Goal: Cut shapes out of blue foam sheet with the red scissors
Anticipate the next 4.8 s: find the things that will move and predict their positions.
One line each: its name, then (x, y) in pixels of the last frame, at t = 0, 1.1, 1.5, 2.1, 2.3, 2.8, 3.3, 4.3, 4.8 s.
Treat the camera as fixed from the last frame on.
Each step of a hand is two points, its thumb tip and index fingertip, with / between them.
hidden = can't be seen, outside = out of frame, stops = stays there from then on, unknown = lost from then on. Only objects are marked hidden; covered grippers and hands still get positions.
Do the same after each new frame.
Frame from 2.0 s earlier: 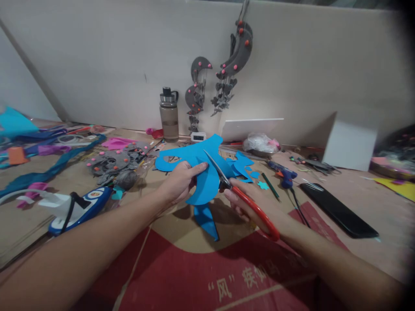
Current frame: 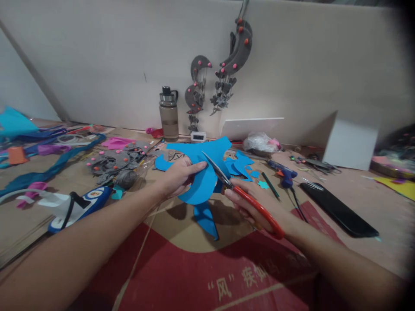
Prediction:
left hand: (212, 163)/(210, 166) (211, 163)/(201, 177) (207, 160)/(198, 171) (210, 162)/(201, 173) (211, 160)/(199, 172) stops

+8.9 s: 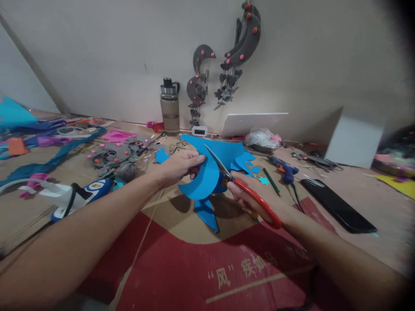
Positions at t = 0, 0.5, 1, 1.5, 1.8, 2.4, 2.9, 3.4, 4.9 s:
red-handled scissors: (239, 182) (239, 183) (239, 184) (239, 184) (240, 184) (249, 166) (250, 154) (244, 149) (240, 142)
blue foam sheet with crescent shape: (208, 174) (208, 175) (208, 175) (207, 174) (208, 172) (218, 149) (219, 143) (213, 141) (209, 136)
left hand: (211, 156)/(198, 167) (211, 157)/(198, 167) (211, 157)/(198, 167) (209, 157)/(197, 167) (213, 155)/(198, 166) (227, 130)/(208, 140) (227, 122)/(211, 135) (221, 119)/(207, 130) (216, 112)/(202, 126)
right hand: (225, 185)/(230, 193) (225, 185)/(237, 195) (224, 186)/(237, 195) (223, 189)/(238, 194) (225, 185)/(237, 193) (233, 166)/(243, 177) (235, 152)/(243, 165) (232, 144)/(236, 162) (231, 137)/(232, 155)

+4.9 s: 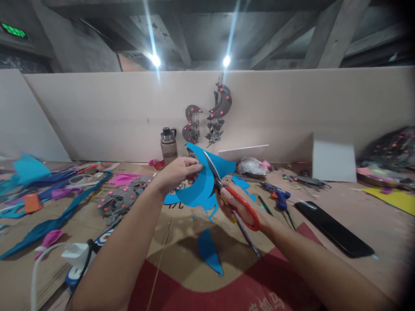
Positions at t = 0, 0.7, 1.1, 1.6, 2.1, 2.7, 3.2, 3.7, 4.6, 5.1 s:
red-handled scissors: (228, 188) (227, 190) (227, 190) (226, 191) (226, 191) (225, 193) (224, 192) (224, 193) (226, 190) (244, 176)
blue foam sheet with crescent shape: (204, 183) (203, 184) (202, 185) (201, 187) (202, 188) (200, 189) (199, 191) (198, 193) (201, 187) (213, 175)
right hand: (219, 188)/(224, 198) (218, 189)/(224, 198) (216, 192)/(225, 199) (215, 193)/(223, 200) (215, 193)/(223, 200) (214, 196)/(224, 202) (215, 195)/(222, 201) (214, 196)/(224, 202) (215, 189)/(223, 198) (240, 168)/(232, 179)

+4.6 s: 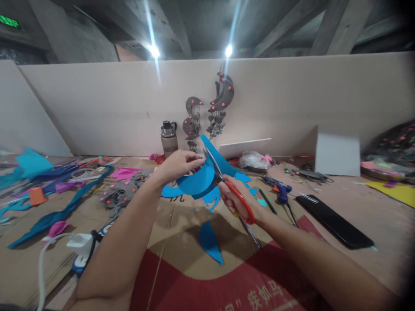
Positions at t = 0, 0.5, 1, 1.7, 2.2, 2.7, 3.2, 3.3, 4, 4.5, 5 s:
red-handled scissors: (227, 183) (245, 169) (248, 169) (242, 174) (238, 176) stops
blue foam sheet with crescent shape: (201, 180) (213, 168) (225, 157) (219, 159) (212, 165) (212, 166) (212, 165) (213, 165) (210, 161) (210, 161) (208, 159)
right hand: (216, 182)/(224, 191) (241, 161)/(232, 172) (244, 161)/(239, 174) (237, 166)/(231, 177) (233, 168)/(232, 183) (231, 169)/(232, 182) (232, 169)/(234, 184) (232, 169)/(234, 183) (231, 170)/(234, 182) (231, 170)/(235, 183) (230, 170)/(231, 184)

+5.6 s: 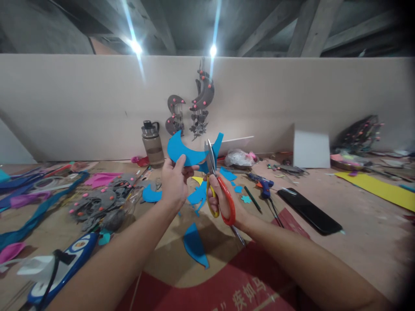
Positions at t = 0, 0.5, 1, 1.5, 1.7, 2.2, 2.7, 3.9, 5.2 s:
red-handled scissors: (216, 178) (208, 184) (207, 186) (210, 183) (210, 182) stops
blue foam sheet with crescent shape: (184, 153) (177, 148) (176, 150) (176, 156) (177, 157) (180, 159) (182, 161) (182, 162) (181, 157)
left hand: (189, 153)/(182, 157) (188, 151)/(181, 155) (186, 150)/(182, 156) (188, 155)/(184, 160) (191, 156)/(188, 158) (193, 157)/(191, 160) (197, 158)/(195, 161) (196, 158)/(195, 162) (193, 155)/(189, 160)
right hand: (207, 173)/(212, 183) (201, 182)/(203, 191) (200, 183)/(202, 192) (202, 180)/(205, 190) (202, 180)/(205, 191) (204, 178)/(207, 188) (206, 176)/(208, 186) (206, 177)/(209, 189) (206, 176)/(209, 190)

